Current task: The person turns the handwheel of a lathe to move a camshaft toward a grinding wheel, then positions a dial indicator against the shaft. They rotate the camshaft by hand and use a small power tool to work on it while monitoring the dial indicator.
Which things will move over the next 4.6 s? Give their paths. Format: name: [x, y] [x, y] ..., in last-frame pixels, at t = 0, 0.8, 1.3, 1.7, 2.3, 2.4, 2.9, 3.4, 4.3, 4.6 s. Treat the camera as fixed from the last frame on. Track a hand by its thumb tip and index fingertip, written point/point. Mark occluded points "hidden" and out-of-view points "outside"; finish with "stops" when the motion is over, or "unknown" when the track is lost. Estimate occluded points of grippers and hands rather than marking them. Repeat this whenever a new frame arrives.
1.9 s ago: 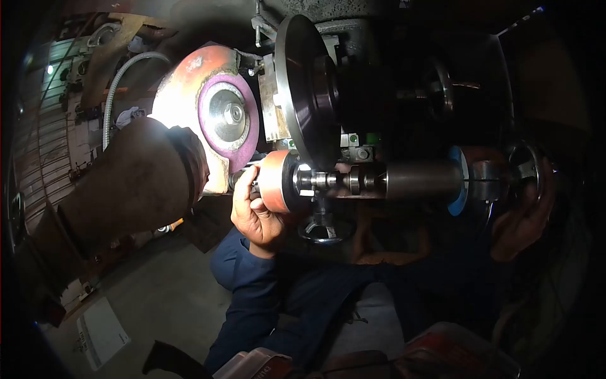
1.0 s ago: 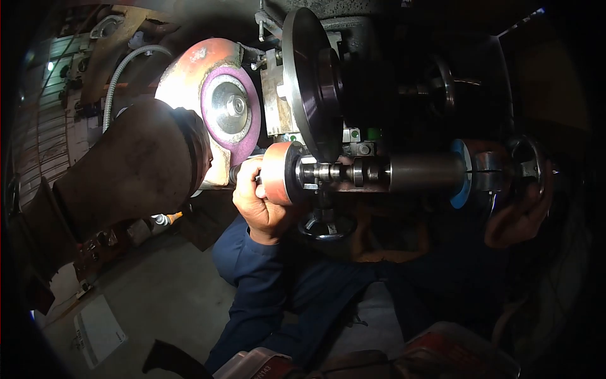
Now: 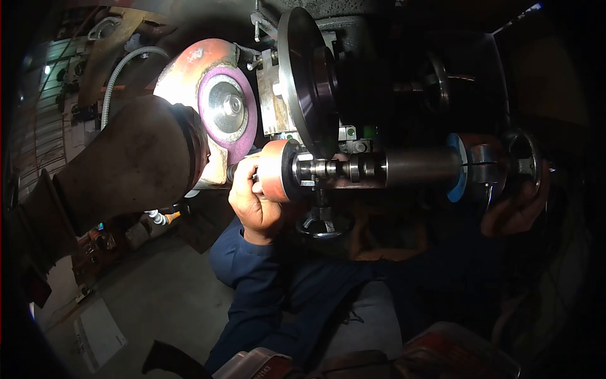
left hand: [265, 171]/[263, 156] [266, 180]/[261, 157] [292, 174]/[263, 156] [298, 174]/[265, 158] [301, 174]/[265, 157] [300, 175]/[264, 157] [294, 176]/[262, 160] [290, 176]/[256, 154] [281, 178]/[255, 146] [285, 177]/[255, 145]
right hand: [534, 186]/[543, 160] [528, 191]/[546, 167] [525, 197]/[530, 183] [529, 194]/[544, 169] [533, 192]/[542, 166] [533, 192]/[542, 165] [525, 196]/[542, 170] [531, 190]/[544, 161] [539, 175]/[540, 148] [540, 170]/[539, 144]

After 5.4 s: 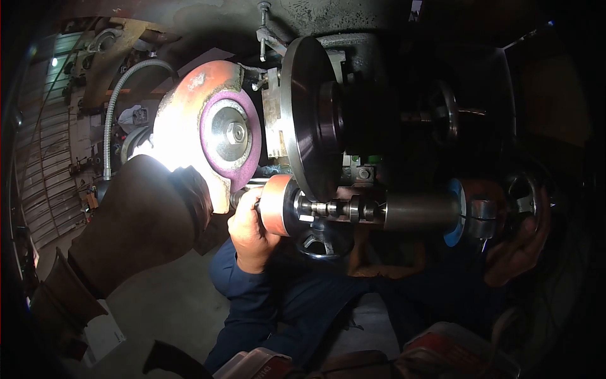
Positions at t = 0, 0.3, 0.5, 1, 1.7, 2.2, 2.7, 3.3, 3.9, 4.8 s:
steel camshaft with orange collar: [305, 207] [305, 206] [305, 206] [305, 207] [304, 208] [306, 204] [307, 199] [308, 199] [287, 212] [308, 201]
chrome spoked handwheel with crank: [523, 198] [522, 197] [523, 198] [523, 199] [522, 199] [522, 203] [524, 205] [523, 212] [522, 216] [523, 208]
left hand: [288, 210]/[260, 184] [293, 207]/[261, 186] [294, 206]/[261, 187] [288, 210]/[260, 185] [278, 212]/[259, 185] [284, 207]/[259, 187] [266, 208]/[257, 189] [266, 210]/[261, 191] [262, 221]/[251, 207] [261, 208]/[258, 186]
right hand: [538, 222]/[544, 191] [538, 221]/[543, 190] [538, 219]/[543, 189] [538, 221]/[543, 191] [538, 216]/[541, 188] [529, 235]/[544, 205] [524, 241]/[544, 212] [509, 227]/[535, 233] [505, 246]/[542, 219] [530, 232]/[546, 201]

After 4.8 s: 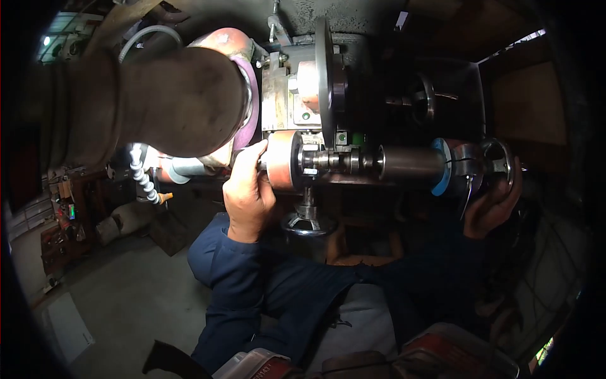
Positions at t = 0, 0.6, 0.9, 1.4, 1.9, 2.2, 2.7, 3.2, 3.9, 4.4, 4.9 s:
steel camshaft with orange collar: [307, 160] [303, 170] [301, 171] [300, 172] [300, 171] [299, 171] [300, 170] [301, 169] [303, 163] [294, 178] [294, 178]
chrome spoked handwheel with crank: [497, 165] [497, 165] [497, 163] [496, 167] [496, 165] [496, 164] [497, 164] [496, 165] [496, 167] [496, 169] [487, 221]
left hand: [259, 169]/[263, 141] [268, 175]/[259, 143] [270, 177]/[259, 141] [275, 169]/[263, 146] [288, 168]/[261, 146] [282, 170]/[263, 146] [277, 172]/[269, 145] [278, 170]/[267, 144] [265, 172]/[263, 147] [249, 182]/[234, 170] [132, 181]/[127, 175]
right hand: [507, 181]/[516, 160] [511, 179]/[514, 157] [512, 176]/[514, 154] [511, 177]/[515, 157] [511, 174]/[515, 155] [512, 173]/[515, 153] [511, 172]/[515, 153] [511, 178]/[515, 156] [492, 189]/[515, 180] [490, 186]/[513, 176] [504, 216]/[528, 199]

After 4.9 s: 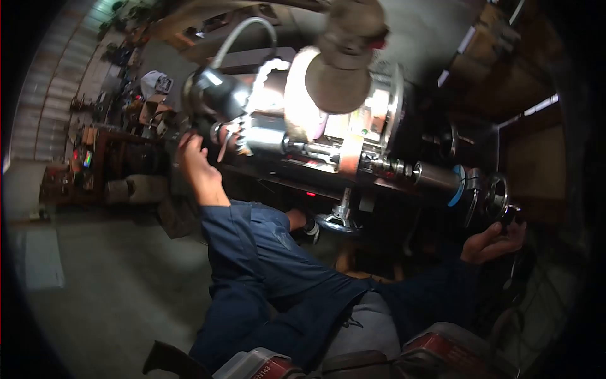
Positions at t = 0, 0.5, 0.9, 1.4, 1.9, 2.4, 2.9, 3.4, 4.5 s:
dial indicator on red-armed magnetic stand: hidden hidden hidden [515, 309] [510, 283] [545, 302] [400, 238] [265, 175] [272, 166]
left hand: [195, 138]/[190, 132] [211, 120]/[218, 116] [218, 153]/[220, 143] [206, 141]/[222, 138] [268, 253]/[270, 235] [452, 305]/[461, 295] [328, 230]/[327, 208] [243, 184]/[236, 165] [244, 180]/[236, 169]
right hand: [500, 223]/[519, 214] [459, 179]/[466, 171] [450, 221]/[461, 212] [494, 296]/[498, 294] [500, 286]/[514, 279] [536, 305]/[553, 304] [384, 238]/[399, 202] [281, 188]/[306, 141] [280, 185]/[301, 165]

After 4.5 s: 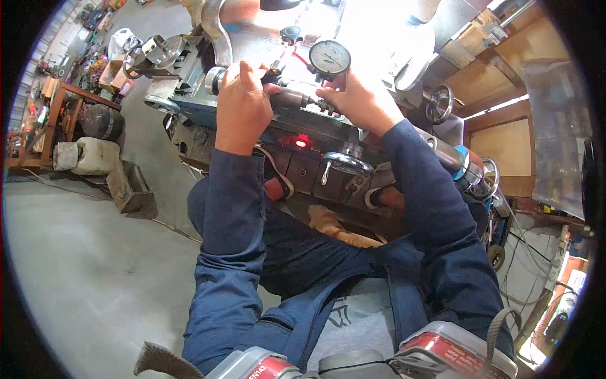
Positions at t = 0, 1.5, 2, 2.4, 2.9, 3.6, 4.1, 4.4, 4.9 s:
steel camshaft with orange collar: [330, 110] [386, 125] [386, 124] [386, 125] [388, 124] [393, 119] stops
left hand: [269, 85]/[269, 65] [279, 92]/[267, 65] [277, 91]/[263, 66] [276, 92]/[265, 65] [264, 68]/[253, 52] [315, 34]/[314, 21] [310, 38]/[316, 24] [303, 36]/[299, 31] [304, 37]/[309, 30]
right hand: [315, 93]/[334, 82] [504, 180]/[501, 179] [490, 163]/[484, 161] [487, 194]/[482, 194] [489, 179]/[485, 177] [322, 80]/[338, 50] [325, 78]/[342, 46] [327, 75]/[339, 43] [330, 78]/[339, 41]

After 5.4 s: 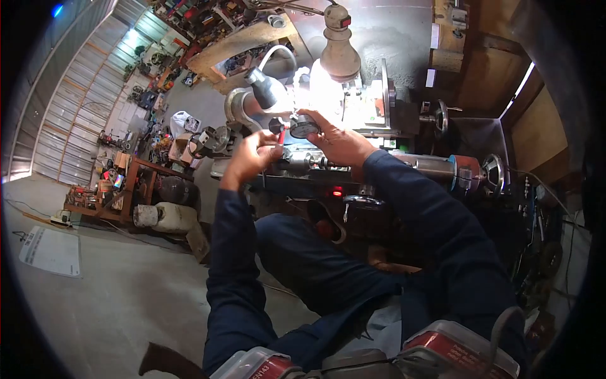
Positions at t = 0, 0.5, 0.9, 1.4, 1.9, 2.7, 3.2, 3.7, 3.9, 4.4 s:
dial indicator on red-armed magnetic stand: [304, 128] [306, 132] [307, 132] [326, 124] [332, 123] [327, 124] [329, 128] stops
left hand: [278, 144]/[277, 138] [296, 155]/[284, 139] [291, 166]/[306, 145] [290, 161]/[288, 143] [288, 160]/[291, 136] [301, 162]/[292, 134] [313, 117]/[306, 108] [317, 114]/[315, 101] [312, 119]/[312, 107] [312, 119]/[313, 107]
right hand: [306, 138]/[300, 111] [310, 144]/[307, 115] [309, 145]/[306, 114] [326, 135]/[326, 109] [325, 136]/[324, 109] [320, 129]/[326, 117] [320, 132]/[327, 120] [322, 137]/[334, 125] stops

